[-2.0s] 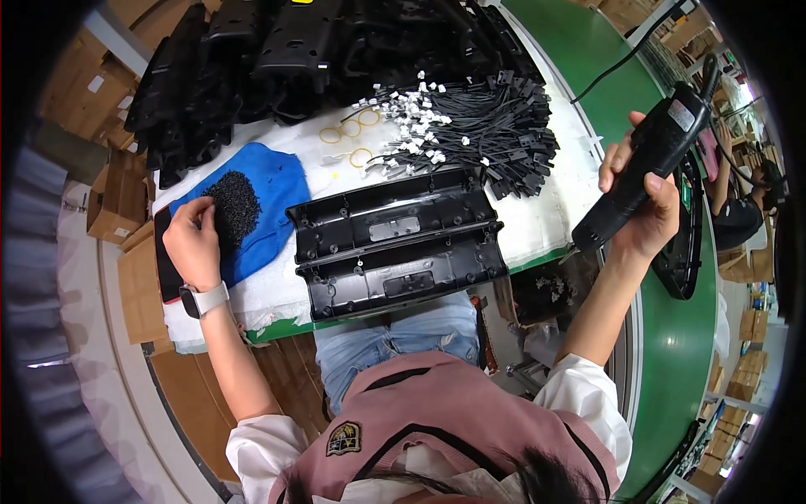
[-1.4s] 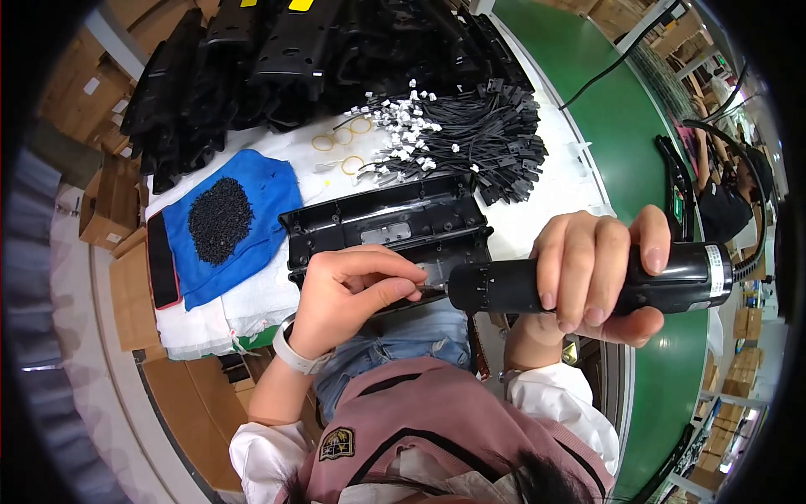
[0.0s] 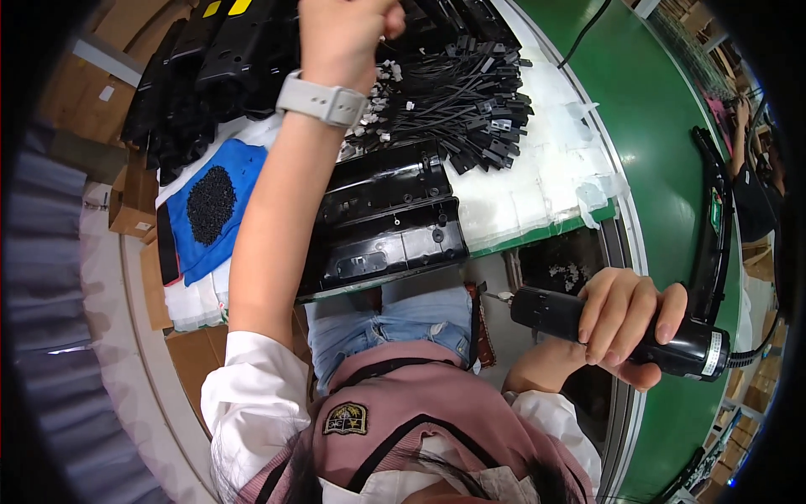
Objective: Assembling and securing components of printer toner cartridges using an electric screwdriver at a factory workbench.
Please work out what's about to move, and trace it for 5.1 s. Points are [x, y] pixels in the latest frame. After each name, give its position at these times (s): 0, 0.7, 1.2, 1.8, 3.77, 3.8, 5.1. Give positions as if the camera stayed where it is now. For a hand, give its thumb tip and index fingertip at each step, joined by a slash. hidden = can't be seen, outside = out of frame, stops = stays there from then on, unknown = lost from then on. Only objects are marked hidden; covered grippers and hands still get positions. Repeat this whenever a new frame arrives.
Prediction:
black electric screwdriver: [617, 330] [589, 330] [561, 331] [479, 304] [339, 225] [357, 230] [298, 243]
black sensor cable with white plug: hidden hidden [203, 114] [342, 207] [267, 217] stops
left hand: outside [421, 105]/[444, 87] [253, 67]/[259, 41] [353, 211]/[352, 201] [275, 186]/[270, 182] [248, 186]/[241, 182] [262, 247]/[272, 239]
right hand: [649, 389]/[665, 331] [618, 396]/[635, 330] [576, 399]/[597, 325] [514, 446]/[523, 334] [347, 326]/[335, 208] [371, 338]/[356, 217] [311, 360]/[290, 206]

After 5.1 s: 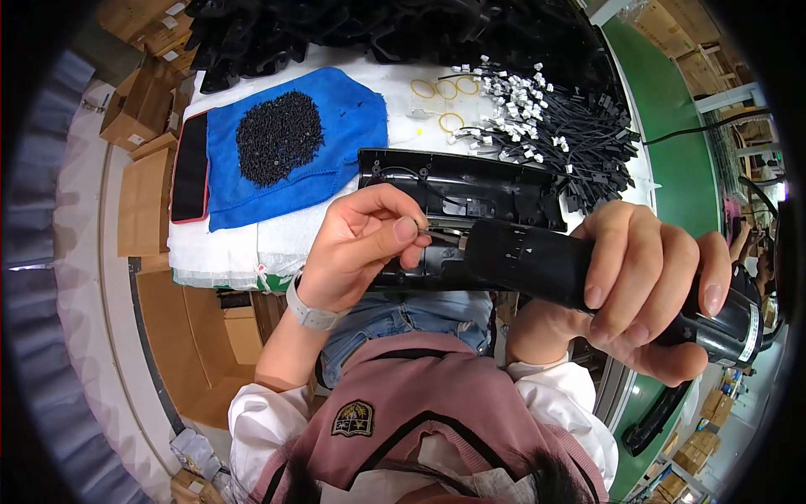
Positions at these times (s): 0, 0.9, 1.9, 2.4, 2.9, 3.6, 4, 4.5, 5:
black electric screwdriver: [611, 283] [605, 280] [601, 219] [584, 236] [621, 246] [636, 295] [648, 316] [666, 349] [660, 347]
left hand: [407, 225]/[415, 217] [411, 234]/[416, 230] [256, 118]/[254, 125] [330, 132]/[341, 129] [411, 190]/[410, 181] [461, 274]/[468, 260] [470, 275]/[480, 266] [614, 118]/[610, 112] [662, 99]/[662, 93]
right hand: [687, 380]/[710, 300] [676, 386]/[701, 302] [609, 241]/[605, 163] [516, 271]/[545, 210] [686, 298]/[683, 229] [697, 355]/[700, 300] [687, 379]/[698, 327] [686, 392]/[693, 358] [680, 379]/[686, 352]

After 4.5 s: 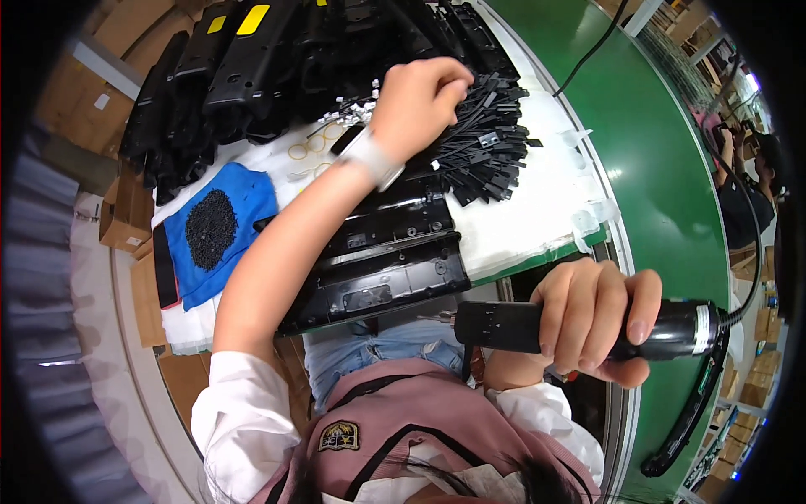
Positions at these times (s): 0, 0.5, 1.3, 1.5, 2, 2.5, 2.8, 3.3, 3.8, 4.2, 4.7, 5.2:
black electric screwdriver: [586, 329] [613, 320] [585, 333] [585, 335] [576, 343] [568, 356] [558, 364] [539, 386] [509, 377] [422, 367] [404, 364] [372, 364]
black sensor cable with white plug: hidden hidden [446, 94] [421, 86] [359, 72] [336, 122] [306, 179] [291, 248] [285, 297] [286, 307] stops
left hand: [466, 88]/[467, 83] [498, 35]/[500, 29] [436, 86]/[444, 73] [379, 12]/outside [345, 62]/[339, 52] [326, 108]/[329, 98] [288, 180]/[294, 161] [271, 320]/[278, 302] [381, 303]/[386, 293] [368, 309]/[373, 299] stops
right hand: [642, 380]/[639, 330] [657, 353]/[657, 315] [633, 377]/[635, 330] [626, 381]/[631, 335] [617, 390]/[619, 342] [611, 409]/[620, 363] [592, 426]/[596, 383] [568, 448]/[574, 412] [535, 466]/[544, 416] [407, 444]/[415, 400] [389, 436]/[389, 390] [355, 418]/[359, 377]

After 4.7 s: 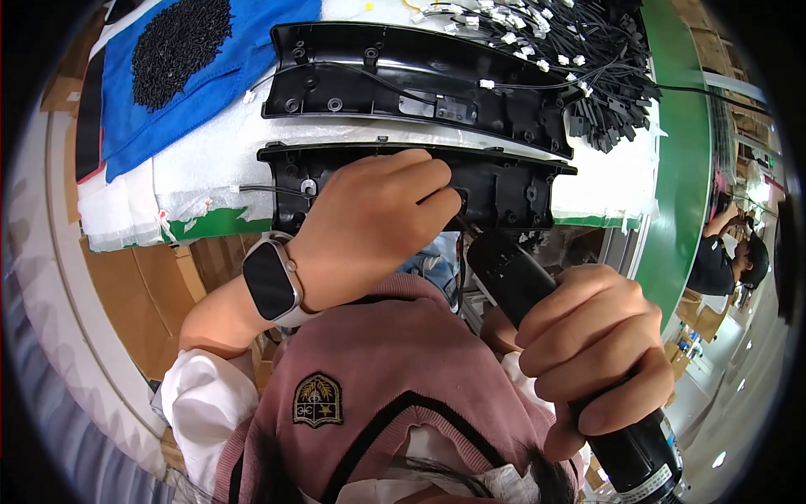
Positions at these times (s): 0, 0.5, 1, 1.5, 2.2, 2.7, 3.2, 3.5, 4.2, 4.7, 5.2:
black electric screwdriver: [579, 365] [561, 371] [605, 374] [608, 369] [624, 354] [611, 331] [603, 339] [597, 338] [545, 372] [541, 366] [531, 370]
black sensor cable with white plug: [283, 190] [281, 192] [335, 192] [398, 195] stops
left hand: [417, 215]/[434, 208] [419, 212]/[432, 208] [387, 172]/[396, 156] [162, 46]/[153, 50] [149, 41]/[147, 48] [397, 258]/[406, 251] [387, 260]/[397, 251] [394, 267]/[399, 252] [393, 229]/[407, 211] stops
right hand: [537, 455]/[590, 417] [501, 443]/[547, 400] [585, 454]/[634, 414] [575, 433]/[617, 384] [593, 433]/[653, 364] [677, 417]/[698, 366] [655, 431]/[687, 383] [654, 429]/[686, 377] [507, 466]/[552, 435] [496, 462]/[536, 438] [471, 461]/[526, 412]

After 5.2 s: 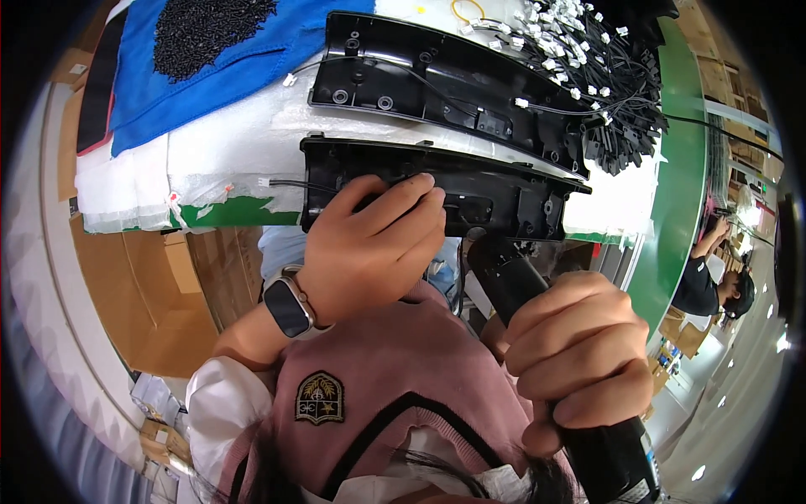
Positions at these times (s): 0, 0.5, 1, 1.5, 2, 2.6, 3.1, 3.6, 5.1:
black electric screwdriver: [567, 365] [688, 226] [650, 158] stops
black plastic cartridge housing: [453, 91] [453, 91] [453, 91] [485, 108] [139, 159] [169, 268] [209, 214] [205, 192] hidden
black plastic cartridge housing: [448, 192] [448, 192] [448, 192] [476, 197] [292, 412] [175, 283] [209, 238] [211, 216] hidden
left hand: [419, 233]/[434, 218] [492, 375]/[527, 358] [448, 485]/[489, 469] [438, 154]/[456, 136] [166, 328]/[120, 325] [176, 285]/[181, 292] [239, 206]/[239, 204] [234, 209]/[236, 206] [236, 100]/[229, 85]
right hand: [522, 448]/[571, 399] [717, 221]/[712, 202] [653, 136]/[662, 120] [651, 93]/[657, 75] [708, 120]/[718, 101] [228, 182]/[207, 189] [224, 183]/[224, 182] [229, 190]/[212, 187] unknown

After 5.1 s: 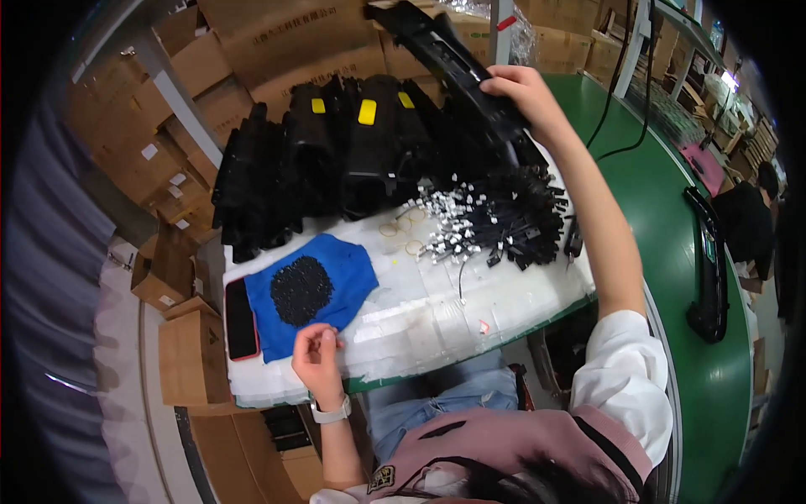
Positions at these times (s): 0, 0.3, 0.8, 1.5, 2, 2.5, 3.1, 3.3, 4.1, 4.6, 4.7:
black electric screwdriver: [578, 224] [578, 224] [578, 224] [576, 216] [614, 216] [631, 300] [651, 305] [664, 324] [643, 325] [608, 316] [599, 317]
black plastic cartridge housing: [453, 60] [430, 248] [432, 288] [445, 283] stops
black plastic cartridge housing: [476, 101] [430, 316] [445, 333] [453, 332] stops
left hand: [330, 332]/[324, 325] [341, 370]/[264, 310] [410, 344]/[397, 315] [294, 291]/[288, 297] [349, 302]/[345, 295] [491, 351]/[497, 341] [535, 312]/[536, 281] [573, 189]/[571, 182] [530, 141]/[535, 124] [445, 297]/[440, 294] [445, 297]/[439, 293]
right hand: [482, 87]/[481, 95] [501, 285]/[489, 268] [480, 305]/[452, 298] [572, 200]/[589, 221] [628, 213]/[612, 186] [667, 321]/[658, 280] [665, 337]/[666, 295] [675, 355]/[674, 318] [676, 335]/[667, 305] [637, 347]/[633, 291] [623, 351]/[620, 294]

